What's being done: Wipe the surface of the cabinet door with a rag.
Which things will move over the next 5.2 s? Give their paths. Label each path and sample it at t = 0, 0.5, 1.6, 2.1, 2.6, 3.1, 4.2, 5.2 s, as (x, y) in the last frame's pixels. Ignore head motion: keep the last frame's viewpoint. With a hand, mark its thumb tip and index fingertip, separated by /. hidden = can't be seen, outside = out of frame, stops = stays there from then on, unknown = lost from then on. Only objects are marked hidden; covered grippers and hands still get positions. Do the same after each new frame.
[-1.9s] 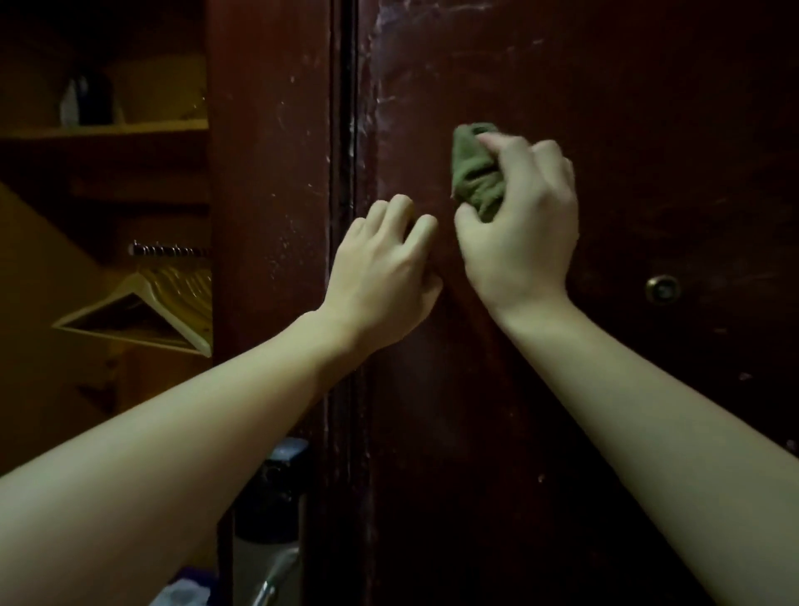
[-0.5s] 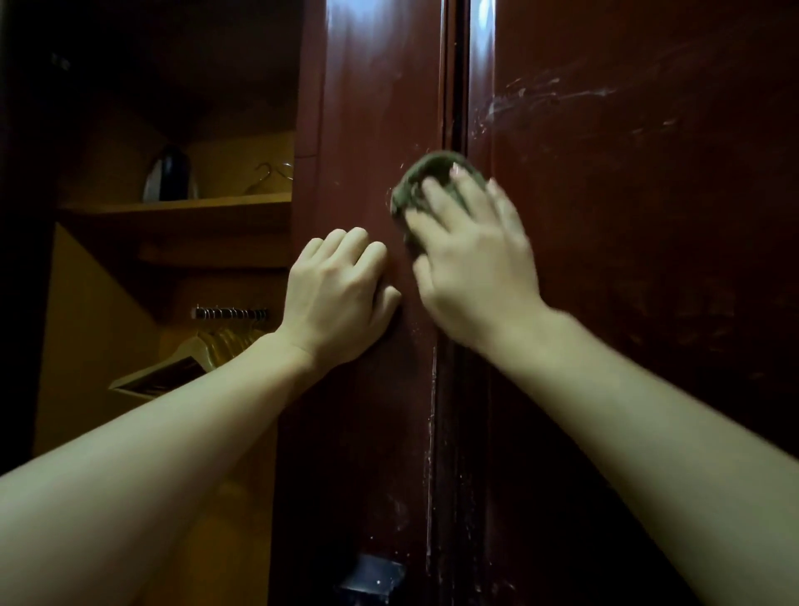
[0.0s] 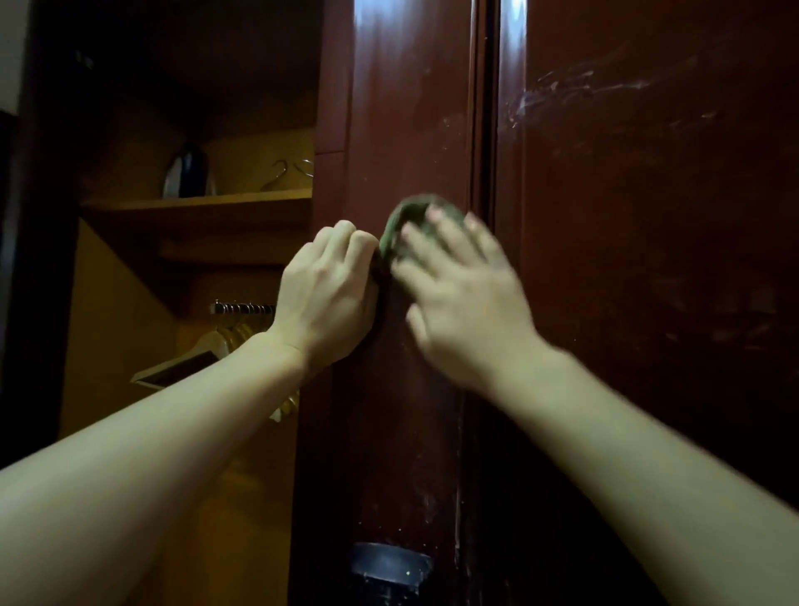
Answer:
green cleaning rag: (418, 227) (414, 353) (505, 98) (545, 72) (591, 53) (673, 33) outside outside
left hand: (370, 266)/(367, 253) (370, 267)/(368, 258) (474, 169)/(451, 158) (513, 158)/(492, 146) (530, 149)/(510, 116) (612, 154)/(576, 110) (775, 122)/(730, 73) outside
right hand: (412, 307)/(403, 268) (417, 436)/(404, 394) (491, 147)/(486, 135) (534, 118)/(521, 105) (567, 108)/(560, 83) (653, 84)/(638, 51) outside outside

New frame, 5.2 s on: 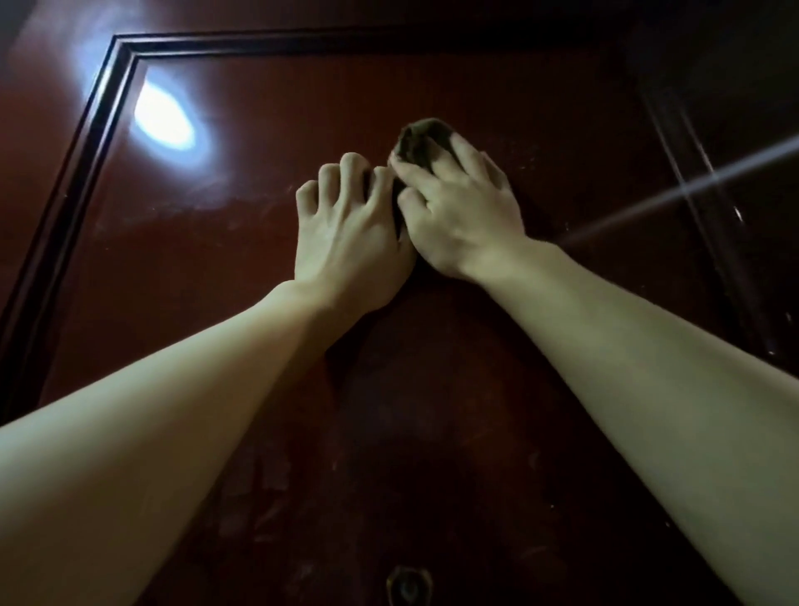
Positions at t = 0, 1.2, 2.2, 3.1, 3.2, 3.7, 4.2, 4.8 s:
green cleaning rag: (424, 146) (537, 129) (681, 227) (727, 288) (729, 292) (749, 338) (688, 394) (594, 455)
left hand: (408, 213)/(382, 180) (458, 221)/(415, 177) (590, 257)/(547, 207) (682, 344)/(614, 272) (681, 352)/(611, 279) (684, 382)/(614, 300) (561, 360)/(532, 306) (521, 415)/(488, 352)
right hand: (403, 183)/(392, 148) (508, 158)/(507, 128) (674, 260)/(664, 218) (732, 330)/(694, 283) (738, 334)/(699, 287) (760, 393)/(708, 332) (716, 469)/(649, 408) (627, 545)/(565, 484)

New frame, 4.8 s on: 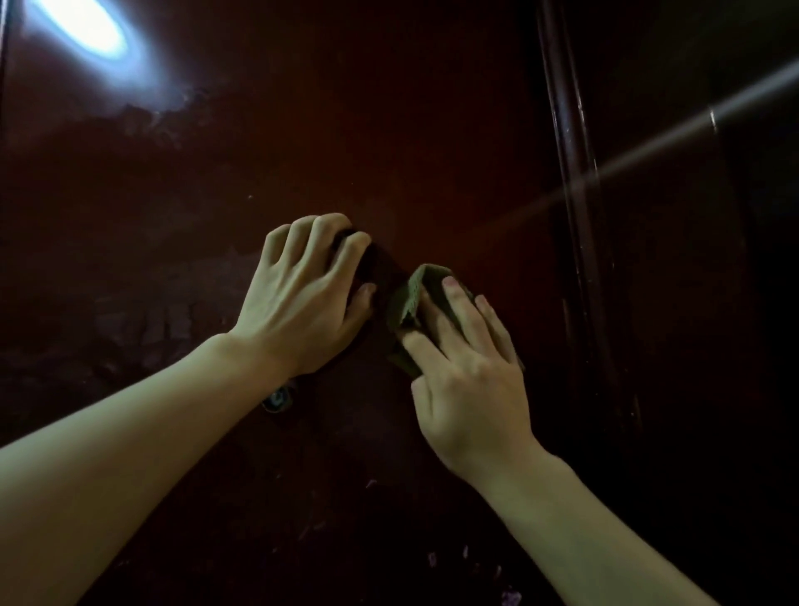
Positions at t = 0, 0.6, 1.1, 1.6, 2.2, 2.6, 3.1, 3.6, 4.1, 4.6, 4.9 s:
green cleaning rag: (424, 310) (341, 231) (264, 236) (182, 271) (98, 251) (24, 324) outside outside outside outside outside
left hand: (369, 282)/(353, 236) (269, 297)/(254, 252) (212, 291)/(202, 252) (146, 307)/(137, 265) (35, 334)/(38, 295) outside outside outside outside outside outside
right hand: (432, 366)/(407, 334) (338, 281)/(330, 255) (267, 285)/(259, 260) (179, 323)/(183, 303) (88, 302)/(110, 283) (2, 388)/(26, 358) outside/(2, 407) outside outside outside outside

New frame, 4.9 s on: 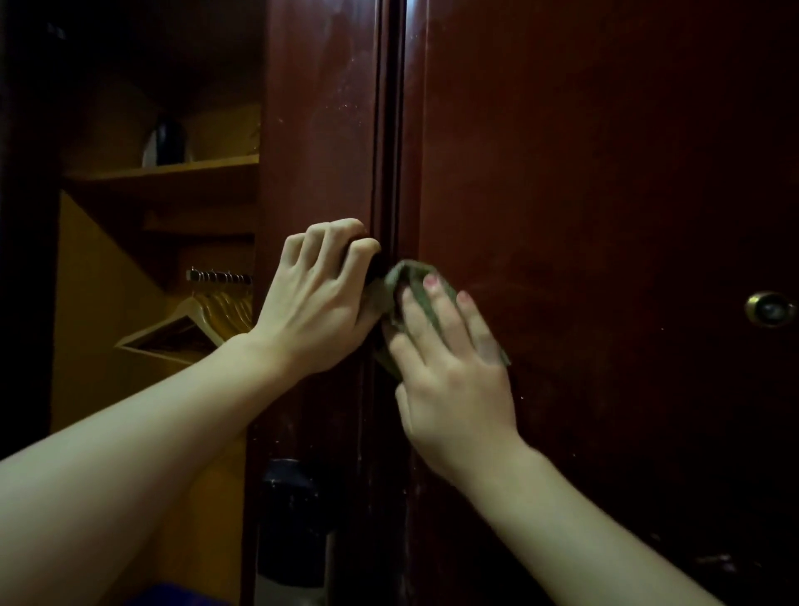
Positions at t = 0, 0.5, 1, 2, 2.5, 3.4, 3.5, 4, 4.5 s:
green cleaning rag: (409, 306) (481, 312) (583, 344) (743, 355) outside outside outside outside outside
left hand: (378, 283)/(368, 248) (449, 286)/(436, 258) (546, 302)/(529, 267) (698, 300)/(677, 264) (760, 286)/(738, 255) outside outside outside outside
right hand: (409, 370)/(400, 327) (471, 380)/(465, 328) (570, 412)/(561, 350) (750, 429)/(723, 370) outside/(786, 361) outside outside outside outside

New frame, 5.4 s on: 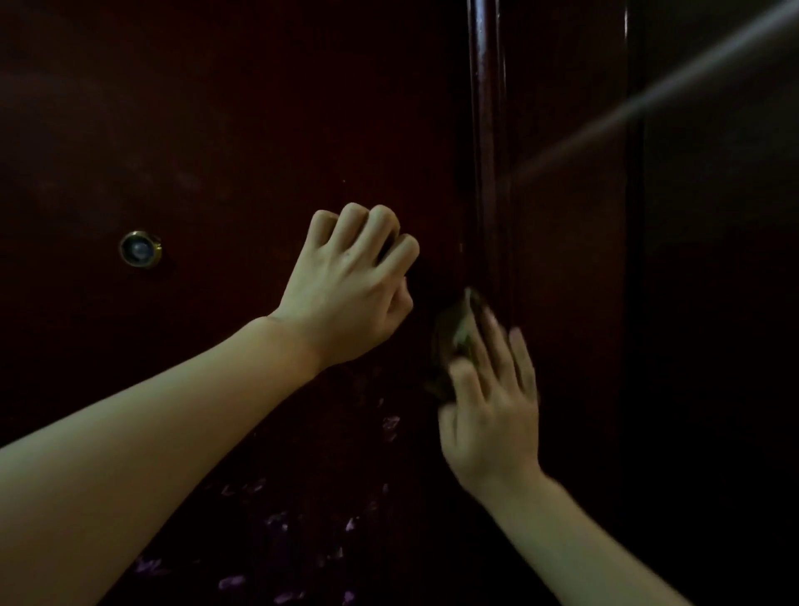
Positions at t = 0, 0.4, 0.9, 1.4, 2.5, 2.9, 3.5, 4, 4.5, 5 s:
green cleaning rag: (459, 337) (414, 282) (352, 328) (302, 329) (143, 426) (72, 361) outside outside outside outside
left hand: (398, 268)/(388, 249) (375, 278)/(362, 256) (317, 299)/(305, 276) (251, 300)/(242, 276) (45, 364)/(37, 340) outside outside outside outside outside
right hand: (455, 386)/(449, 351) (409, 329)/(402, 314) (351, 362)/(344, 365) (310, 365)/(301, 364) (141, 468)/(134, 463) (78, 421)/(73, 398) outside outside outside outside

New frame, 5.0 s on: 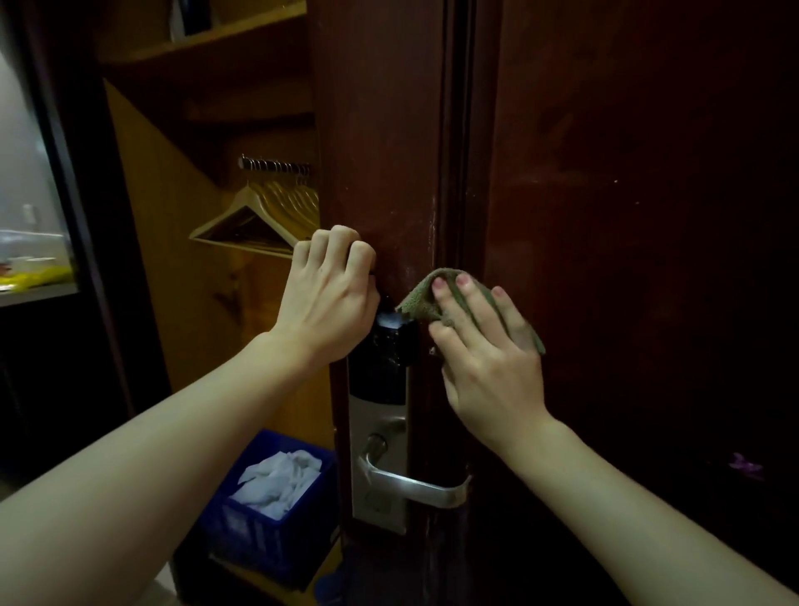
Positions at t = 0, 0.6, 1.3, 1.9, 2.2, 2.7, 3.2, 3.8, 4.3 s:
green cleaning rag: (443, 304) (428, 302) (380, 218) (384, 248) (388, 182) (417, 151) (395, 306) (394, 364) (390, 374)
left hand: (362, 276)/(356, 262) (363, 282)/(351, 275) (368, 289)/(348, 276) (360, 285)/(342, 265) (368, 272)/(348, 249) (364, 279)/(350, 262) (362, 276)/(355, 268) (354, 288)/(349, 281) (356, 286)/(350, 281)
right hand: (447, 343)/(436, 329) (433, 329)/(422, 326) (380, 248)/(374, 237) (380, 282)/(372, 265) (403, 221)/(394, 209) (436, 196)/(423, 181) (405, 330)/(391, 320) (399, 376)/(399, 387) (396, 392)/(391, 394)

